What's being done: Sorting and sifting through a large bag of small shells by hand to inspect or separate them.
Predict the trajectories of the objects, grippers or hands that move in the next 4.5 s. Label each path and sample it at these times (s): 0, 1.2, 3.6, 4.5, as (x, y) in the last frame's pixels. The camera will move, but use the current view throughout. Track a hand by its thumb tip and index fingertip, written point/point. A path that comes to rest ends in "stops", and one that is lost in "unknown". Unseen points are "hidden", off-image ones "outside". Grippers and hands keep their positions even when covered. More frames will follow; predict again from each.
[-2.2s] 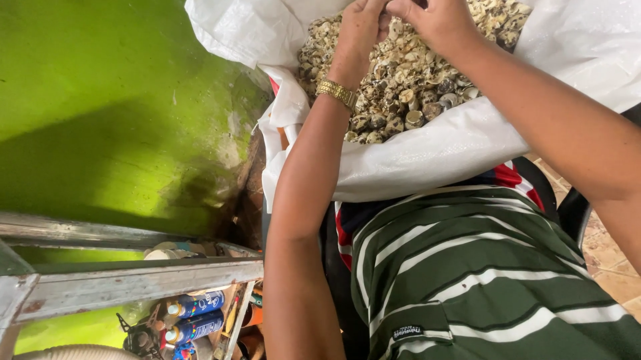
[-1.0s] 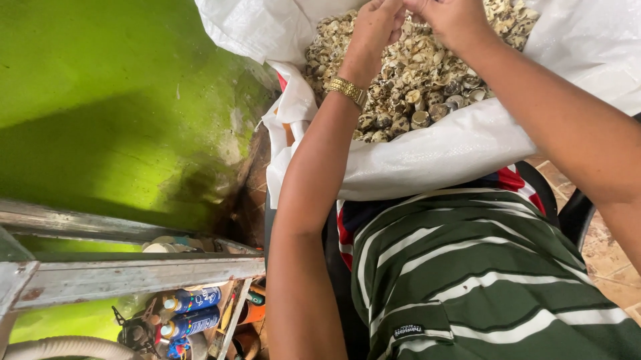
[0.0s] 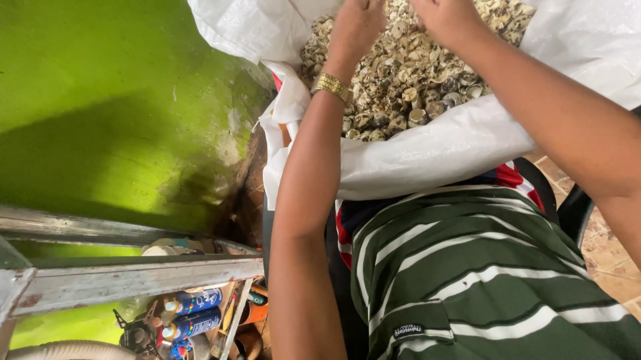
left hand: outside (382, 44)/(374, 56) outside/(413, 21) outside/(394, 17)
right hand: outside/(422, 21) (408, 17)/(409, 12) outside/(414, 4) outside/(400, 2)

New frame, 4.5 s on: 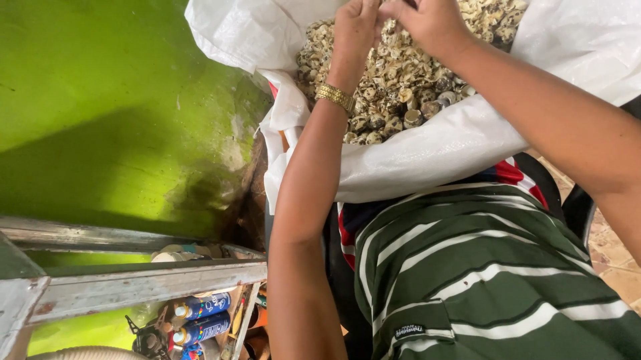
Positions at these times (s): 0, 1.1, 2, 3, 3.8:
handful of small cream shells: hidden (410, 26) (405, 1) hidden hidden
left hand: outside/(387, 22) outside/(363, 27) (372, 32)/(354, 52) (369, 58)/(358, 78) (360, 47)/(360, 50)
right hand: (384, 4)/(391, 8) (395, 11)/(396, 18) (407, 6)/(403, 13) (388, 74)/(381, 64) (384, 36)/(385, 17)

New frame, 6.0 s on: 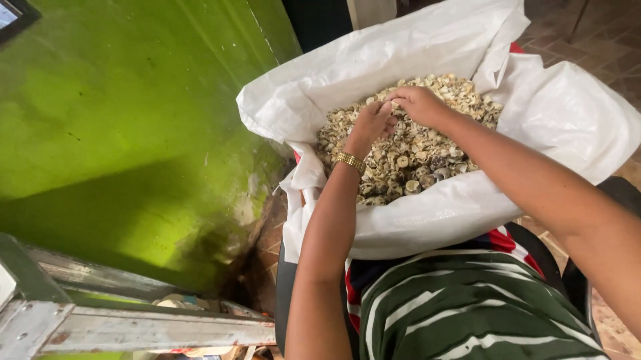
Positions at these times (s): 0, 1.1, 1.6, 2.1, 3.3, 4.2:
handful of small cream shells: (393, 106) (389, 108) (388, 108) (380, 104) (385, 108) hidden
left hand: (391, 100)/(391, 108) (386, 103)/(392, 114) (380, 96)/(394, 108) (379, 102)/(385, 111) (383, 97)/(392, 110) (367, 92)/(368, 110)
right hand: (393, 103)/(386, 103) (387, 99)/(390, 107) (389, 92)/(396, 104) (378, 105)/(384, 110) (386, 99)/(385, 103) (382, 144)/(381, 136)

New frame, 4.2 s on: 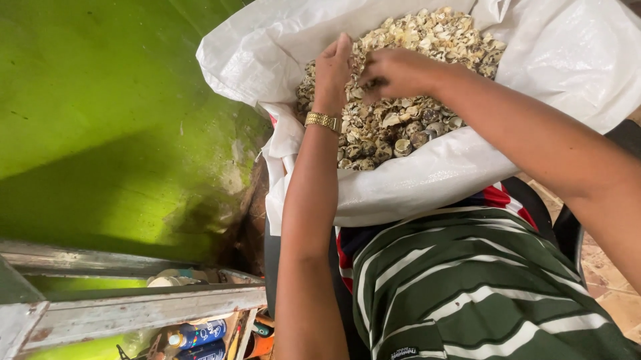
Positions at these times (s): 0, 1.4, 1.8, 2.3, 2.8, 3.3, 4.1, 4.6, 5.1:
handful of small cream shells: hidden (398, 30) hidden hidden hidden (384, 40) (329, 53) (346, 74) (360, 92)
left hand: (349, 37)/(352, 59) (384, 55)/(390, 43) (402, 34)/(406, 38) (378, 71)/(368, 73) (377, 110)/(352, 102) (368, 69)/(370, 70) (321, 69)/(323, 70) (383, 129)/(365, 123) (364, 101)/(363, 93)
right hand: (369, 99)/(368, 90) (389, 32)/(391, 33) (389, 34)/(395, 49) (386, 71)/(376, 64) (371, 86)/(375, 87) (376, 44)/(399, 51) (361, 148)/(336, 145) (389, 88)/(384, 82) (397, 130)/(395, 127)

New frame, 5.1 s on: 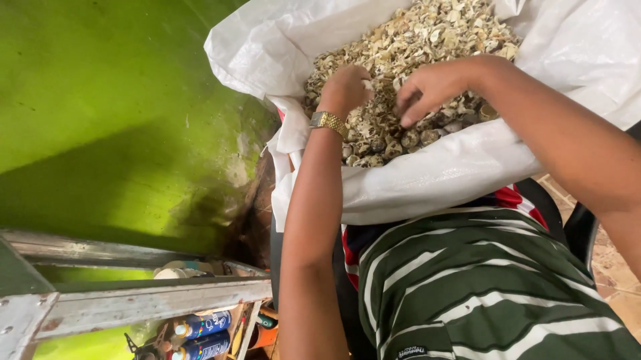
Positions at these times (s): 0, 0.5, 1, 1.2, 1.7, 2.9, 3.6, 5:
handful of small cream shells: (368, 86) hidden hidden hidden hidden (401, 69) (393, 66) (392, 54)
left hand: (372, 95)/(370, 87) (396, 132)/(391, 129) (374, 86)/(365, 90) (378, 94)/(368, 91) (370, 73)/(377, 60) (389, 73)/(372, 82) (374, 69)/(372, 79) (387, 55)/(394, 67)
right hand: (405, 125)/(404, 122) (408, 114)/(413, 115) (404, 77)/(407, 72) (400, 78)/(397, 64) (414, 79)/(399, 78) (412, 80)/(396, 75) (401, 72)/(392, 67) (384, 64)/(383, 54)

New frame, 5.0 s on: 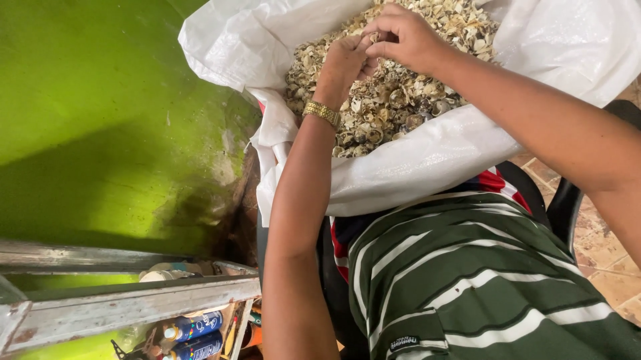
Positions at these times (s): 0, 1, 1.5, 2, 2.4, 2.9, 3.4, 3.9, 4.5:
handful of small cream shells: (376, 39) hidden hidden hidden hidden hidden hidden (345, 22) (356, 28)
left hand: (371, 40)/(379, 52) (367, 33)/(375, 38) (380, 33)/(377, 34) (370, 33)/(368, 36) (363, 41)/(361, 46) (397, 27)/(395, 32) (365, 33)/(365, 44) (347, 30)/(354, 29) (359, 27)/(363, 26)
right hand: (369, 49)/(366, 38) (381, 21)/(384, 44) (385, 15)/(388, 42) (406, 119)/(390, 99) (394, 64)/(385, 65) (395, 16)/(396, 37) (369, 18)/(372, 41) (344, 33)/(343, 34) (352, 12)/(368, 31)

